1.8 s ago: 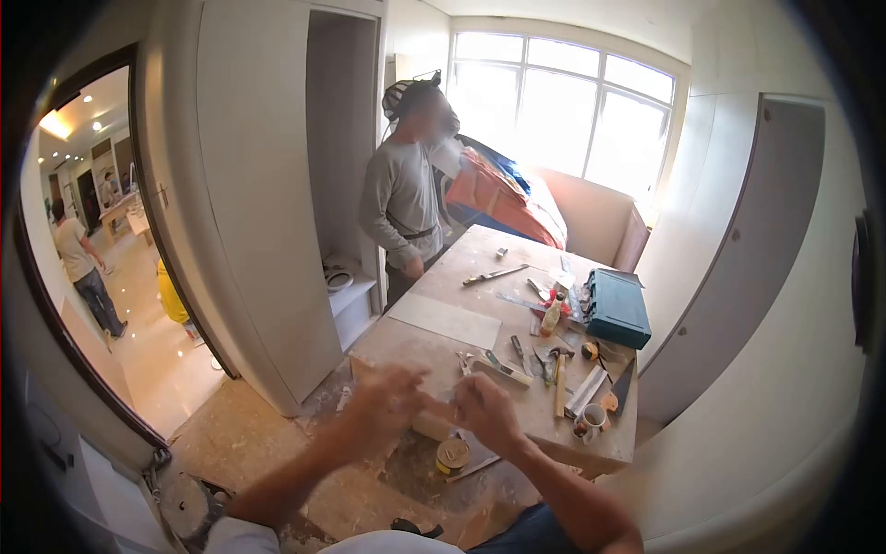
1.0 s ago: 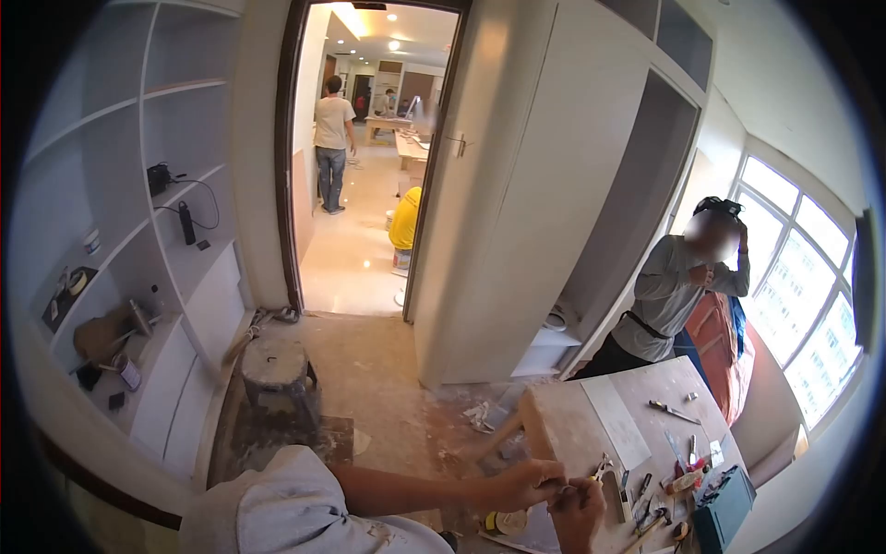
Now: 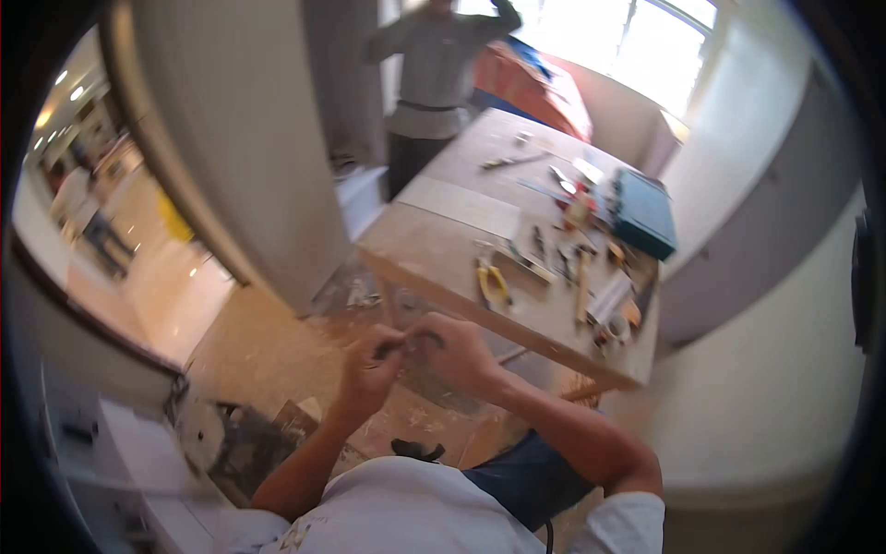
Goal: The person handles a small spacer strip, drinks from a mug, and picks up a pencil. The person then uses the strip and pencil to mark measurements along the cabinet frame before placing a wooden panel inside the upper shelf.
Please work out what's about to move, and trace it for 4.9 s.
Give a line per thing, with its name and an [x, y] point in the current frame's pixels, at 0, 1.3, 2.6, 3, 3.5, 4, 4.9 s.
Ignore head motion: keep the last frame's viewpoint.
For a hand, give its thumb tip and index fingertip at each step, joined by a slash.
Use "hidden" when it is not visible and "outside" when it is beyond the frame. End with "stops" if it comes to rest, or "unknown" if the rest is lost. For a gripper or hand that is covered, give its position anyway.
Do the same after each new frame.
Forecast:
small pale spacer strip: [408, 346] hidden [435, 342] [436, 338] [427, 344] [424, 347] [427, 362]
right hand: [423, 336]/[416, 327] [443, 318]/[440, 293] [442, 335]/[433, 324] [440, 328]/[436, 321] [430, 336]/[425, 333] [433, 339]/[428, 332] [437, 365]/[430, 348]

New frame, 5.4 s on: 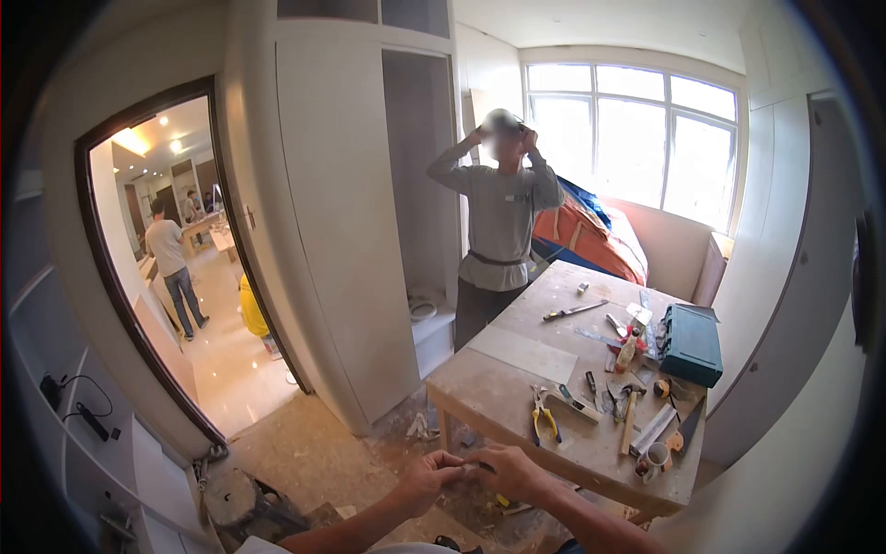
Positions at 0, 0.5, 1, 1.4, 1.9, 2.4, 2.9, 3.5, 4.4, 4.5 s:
small pale spacer strip: [469, 468] [461, 468] [461, 467] [462, 469] [455, 466] [456, 467] [461, 473] [463, 472] [433, 283] [406, 295]
left hand: [461, 464]/[461, 460] [455, 466]/[455, 462] [454, 466]/[454, 464] [456, 467]/[454, 462] [450, 466]/[450, 463] [446, 462]/[447, 456] [453, 469]/[454, 467] [457, 473]/[453, 467] [426, 294]/[432, 250] [411, 309]/[415, 291]
right hand: [475, 469]/[471, 457] [469, 469]/[465, 457] [467, 472]/[461, 456] [467, 470]/[461, 455] [460, 465]/[454, 453] [457, 469]/[454, 452] [464, 476]/[460, 461] [469, 473]/[463, 461] [491, 458]/[480, 446] [495, 461]/[487, 451]

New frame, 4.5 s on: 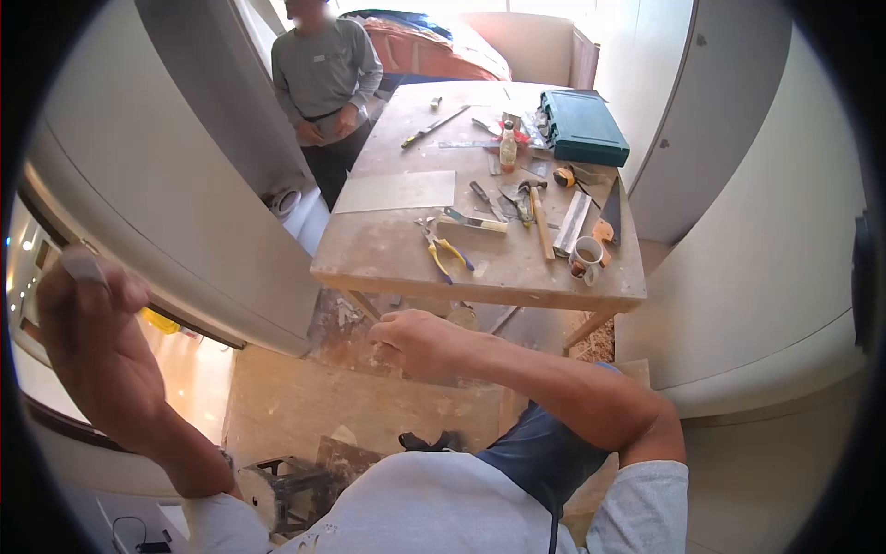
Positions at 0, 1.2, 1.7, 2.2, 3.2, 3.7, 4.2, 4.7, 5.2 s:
small pale spacer strip: [83, 269] [367, 371] [368, 373] [363, 377] [350, 394] [354, 389] [355, 382] [366, 372] [371, 369]
left hand: [98, 278]/[92, 254] [367, 368]/[365, 365] [365, 368]/[365, 367] [357, 376]/[360, 373] [342, 396]/[341, 391] [340, 397]/[339, 391] [340, 382]/[342, 378] [362, 376]/[359, 364] [367, 373]/[371, 372]
right hand: [385, 348]/[372, 339] [372, 363]/[372, 360] [366, 367]/[365, 363] [364, 368]/[361, 364] [347, 388]/[342, 386] [361, 378]/[353, 378] [357, 370]/[348, 368] [368, 361]/[364, 355] [371, 358]/[364, 353]

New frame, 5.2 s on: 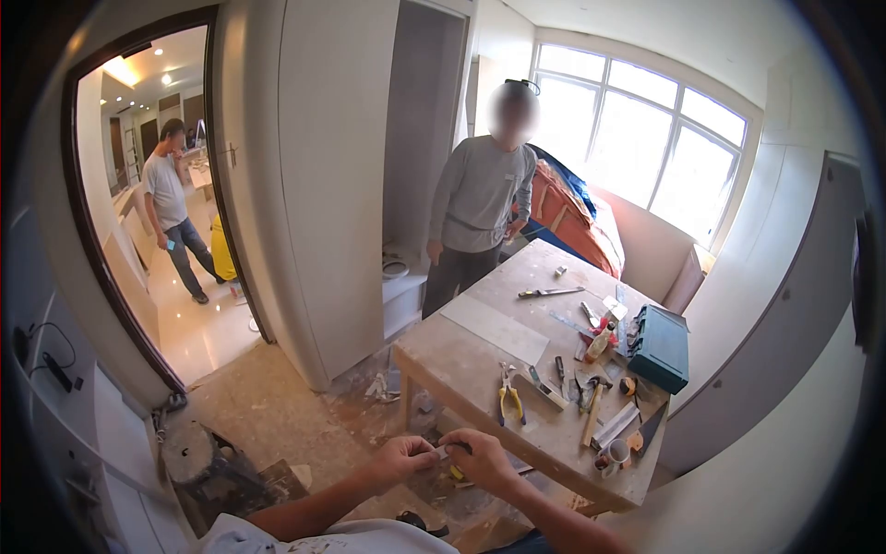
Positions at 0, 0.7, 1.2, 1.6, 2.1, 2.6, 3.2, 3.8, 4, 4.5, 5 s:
small pale spacer strip: [442, 452] [440, 449] [439, 447] [440, 449] [442, 450] [444, 445] [439, 449] [462, 454] stops
left hand: [437, 453]/[437, 454] [435, 451]/[435, 449] [436, 446]/[437, 446] [436, 446]/[438, 445] [434, 452]/[435, 452] [436, 443]/[441, 440] [432, 444]/[434, 440] [458, 455]/[459, 451] [465, 461]/[467, 461] [466, 452]/[465, 449] [461, 453]/[461, 453]
right hand: [450, 444]/[445, 438] [447, 439]/[446, 439] [450, 442]/[444, 436] [450, 439]/[445, 430] [456, 445]/[448, 437] [456, 444]/[451, 433] [446, 451]/[441, 436] [471, 452]/[468, 440] [479, 457]/[476, 442] [483, 457]/[479, 443] [472, 453]/[470, 442]

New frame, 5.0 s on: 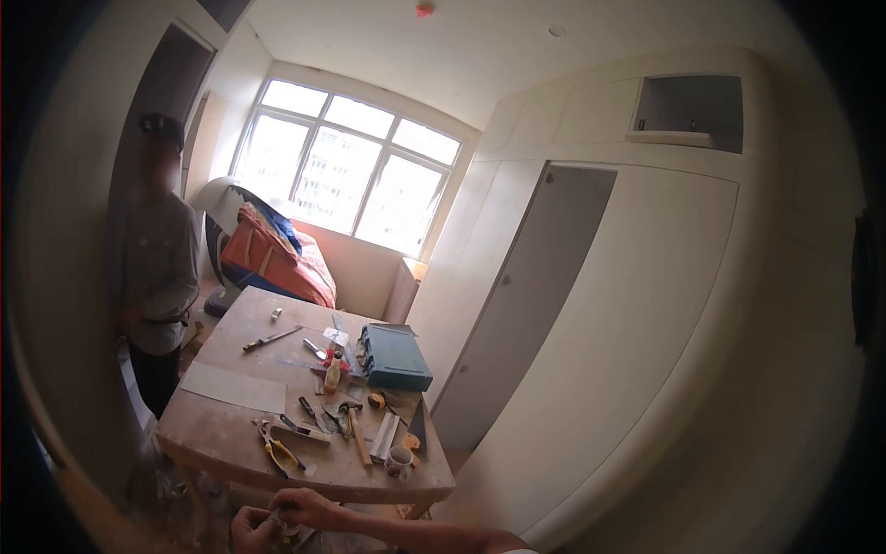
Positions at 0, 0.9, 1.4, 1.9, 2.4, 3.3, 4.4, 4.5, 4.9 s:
small pale spacer strip: [278, 515] [266, 530] [248, 536] [250, 519] [253, 517] [231, 549] stops
white mug with coffee print: [399, 461] [399, 461] [399, 461] [399, 458] [393, 441] [343, 538] [311, 513] [313, 515] [325, 524]
left hand: [273, 516]/[274, 516] [260, 531]/[263, 534] [247, 535]/[248, 537] [249, 519]/[247, 519] [253, 518]/[253, 517] [228, 550]/[228, 550] stops
right hand: [281, 512]/[273, 503] [274, 530]/[259, 516] [410, 442]/[410, 449] [405, 461]/[400, 468] [409, 444]/[412, 458] [400, 539]/[421, 537] outside/[394, 537] outside/[398, 539] outside/[415, 546]

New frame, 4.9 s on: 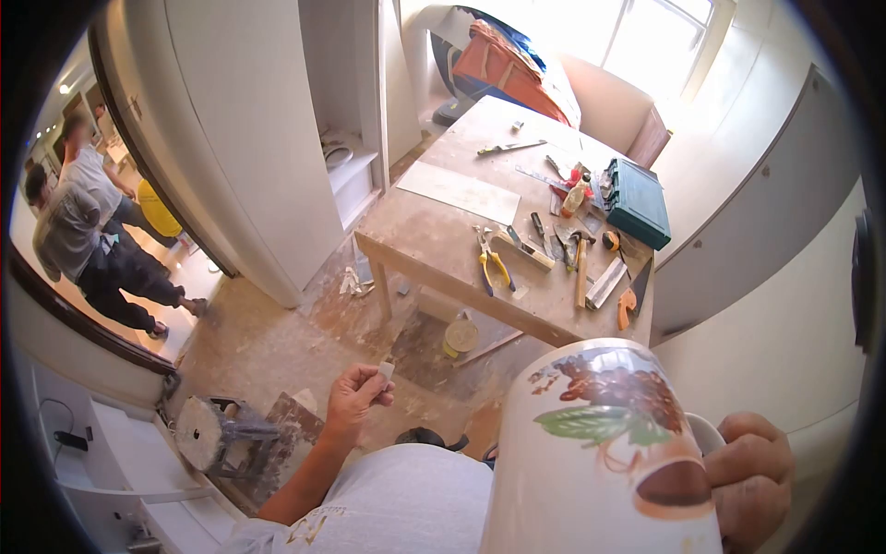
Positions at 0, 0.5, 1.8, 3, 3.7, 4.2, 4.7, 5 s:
small pale spacer strip: [386, 371] [384, 374] [392, 383] [392, 382] [397, 379] [404, 376] [432, 361] [443, 352]
white mug with coffee print: [602, 450] [567, 423] [605, 456] [611, 462] [633, 445] [676, 373] [679, 326] [659, 331]
left hand: [379, 373]/[383, 372] [381, 376]/[383, 374] [388, 384]/[388, 383] [387, 382]/[388, 382] [392, 380]/[394, 380] [403, 379]/[403, 376] [431, 361]/[431, 361] [442, 353]/[442, 351]
right hand: outside/[684, 518] [624, 425]/[618, 433] [699, 488]/[676, 460] outside/[689, 532] [694, 530]/[702, 507] [737, 383]/[702, 374] [689, 339]/[680, 349] [665, 341]/[656, 348]

